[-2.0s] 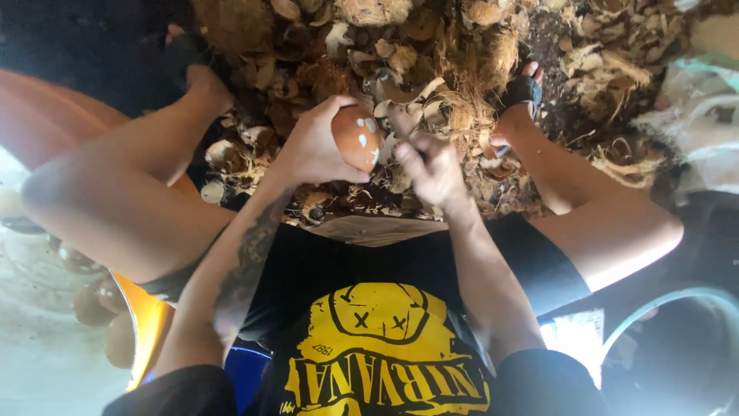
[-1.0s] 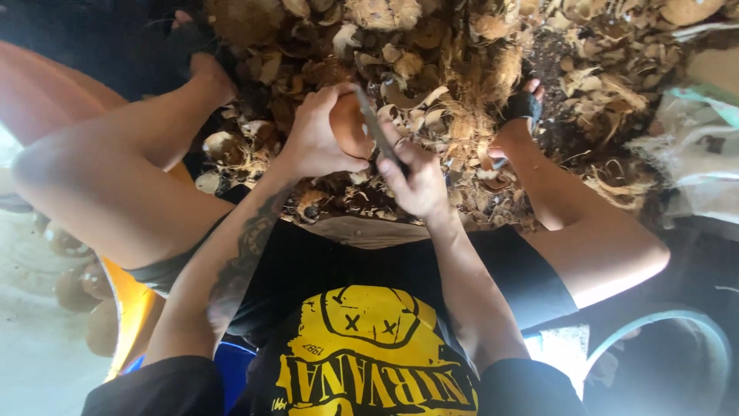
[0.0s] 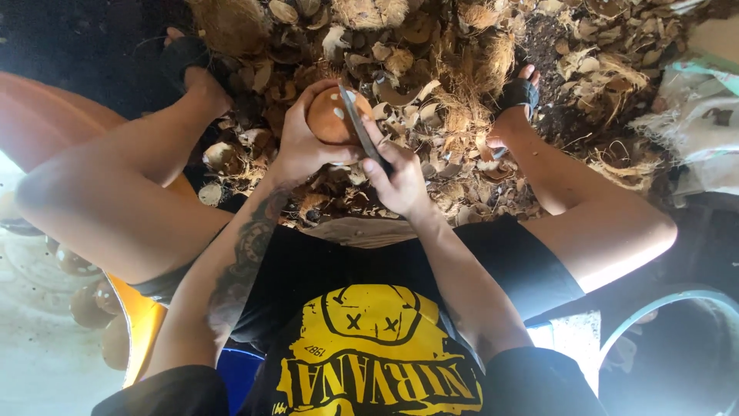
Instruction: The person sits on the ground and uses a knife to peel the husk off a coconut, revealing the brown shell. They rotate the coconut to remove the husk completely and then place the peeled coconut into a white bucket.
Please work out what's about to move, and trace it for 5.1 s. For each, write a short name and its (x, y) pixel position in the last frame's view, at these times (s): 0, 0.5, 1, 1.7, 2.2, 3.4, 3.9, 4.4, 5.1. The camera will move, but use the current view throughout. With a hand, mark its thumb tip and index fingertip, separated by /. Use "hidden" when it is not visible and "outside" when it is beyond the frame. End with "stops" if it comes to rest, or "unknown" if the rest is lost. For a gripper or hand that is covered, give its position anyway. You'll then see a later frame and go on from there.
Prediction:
peeled brown coconut: (337, 117) (343, 136) (345, 138) (340, 141) (349, 149) (353, 154) (341, 128) (340, 120) (325, 119)
dark-bladed knife: (363, 131) (360, 146) (393, 123) (356, 149) (395, 121) (409, 122) (401, 110) (391, 109) (346, 141)
left hand: (366, 156)/(342, 87) (361, 164)/(354, 101) (356, 158)/(357, 101) (345, 157)/(354, 111) (353, 187)/(366, 119) (354, 186)/(369, 126) (338, 121)/(334, 99) (325, 94)/(339, 85) (297, 84)/(333, 93)
right hand: (368, 160)/(366, 126) (366, 177)/(362, 136) (398, 151)/(391, 125) (365, 178)/(360, 140) (391, 120)/(380, 121) (401, 108)/(397, 126) (397, 122)/(416, 101) (382, 125)/(397, 97) (348, 168)/(362, 119)

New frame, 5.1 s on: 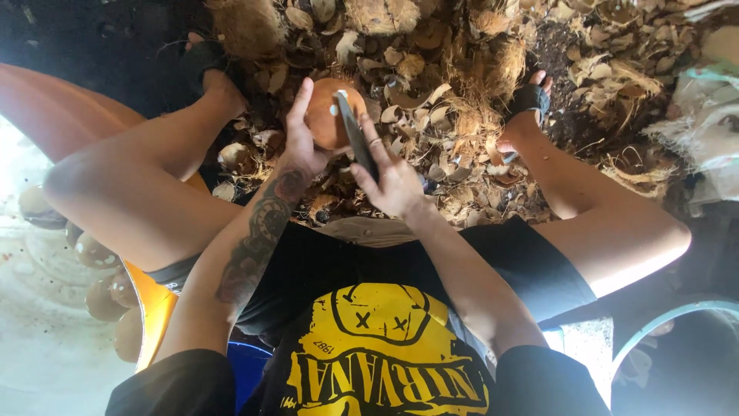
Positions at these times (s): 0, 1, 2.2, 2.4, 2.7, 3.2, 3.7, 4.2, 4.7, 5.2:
peeled brown coconut: (335, 114) (337, 115) (342, 118) (337, 122) (337, 122) (338, 126) (259, 99) outside (87, 279) (146, 265)
dark-bladed knife: (354, 136) (349, 140) (397, 130) (396, 127) (389, 126) (382, 145) (373, 166) stops
left hand: (308, 79)/(343, 90) (311, 86)/(340, 98) (327, 85)/(337, 92) (323, 89)/(329, 98) (329, 89)/(326, 100) (326, 101)/(317, 121) (186, 86)/(232, 66) outside (78, 325)/(93, 315) (159, 282)/(163, 285)
right hand: (356, 162)/(371, 115) (348, 173)/(358, 123) (389, 147)/(400, 127) (379, 143)/(406, 123) (364, 159)/(396, 128) (360, 112)/(366, 116) (234, 98)/(259, 53) (49, 310)/outside (129, 265)/(70, 261) (168, 259)/(110, 251)

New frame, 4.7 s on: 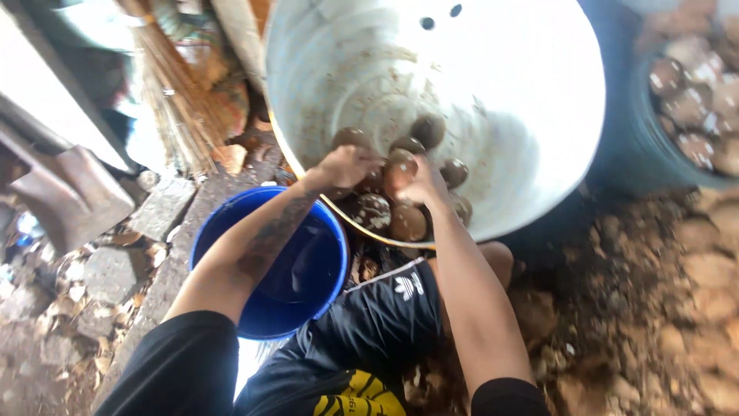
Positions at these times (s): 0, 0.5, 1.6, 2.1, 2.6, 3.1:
peeled brown coconut: (401, 174) (396, 212) (404, 212) stops
left hand: (373, 163)/(371, 166) (366, 200)/(356, 193) (398, 181)/(392, 165) (577, 279)/(585, 259) outside outside/(629, 411)
right hand: (399, 200)/(411, 160) (394, 227)/(407, 182) (431, 171)/(447, 160) (596, 267)/(598, 266) outside outside

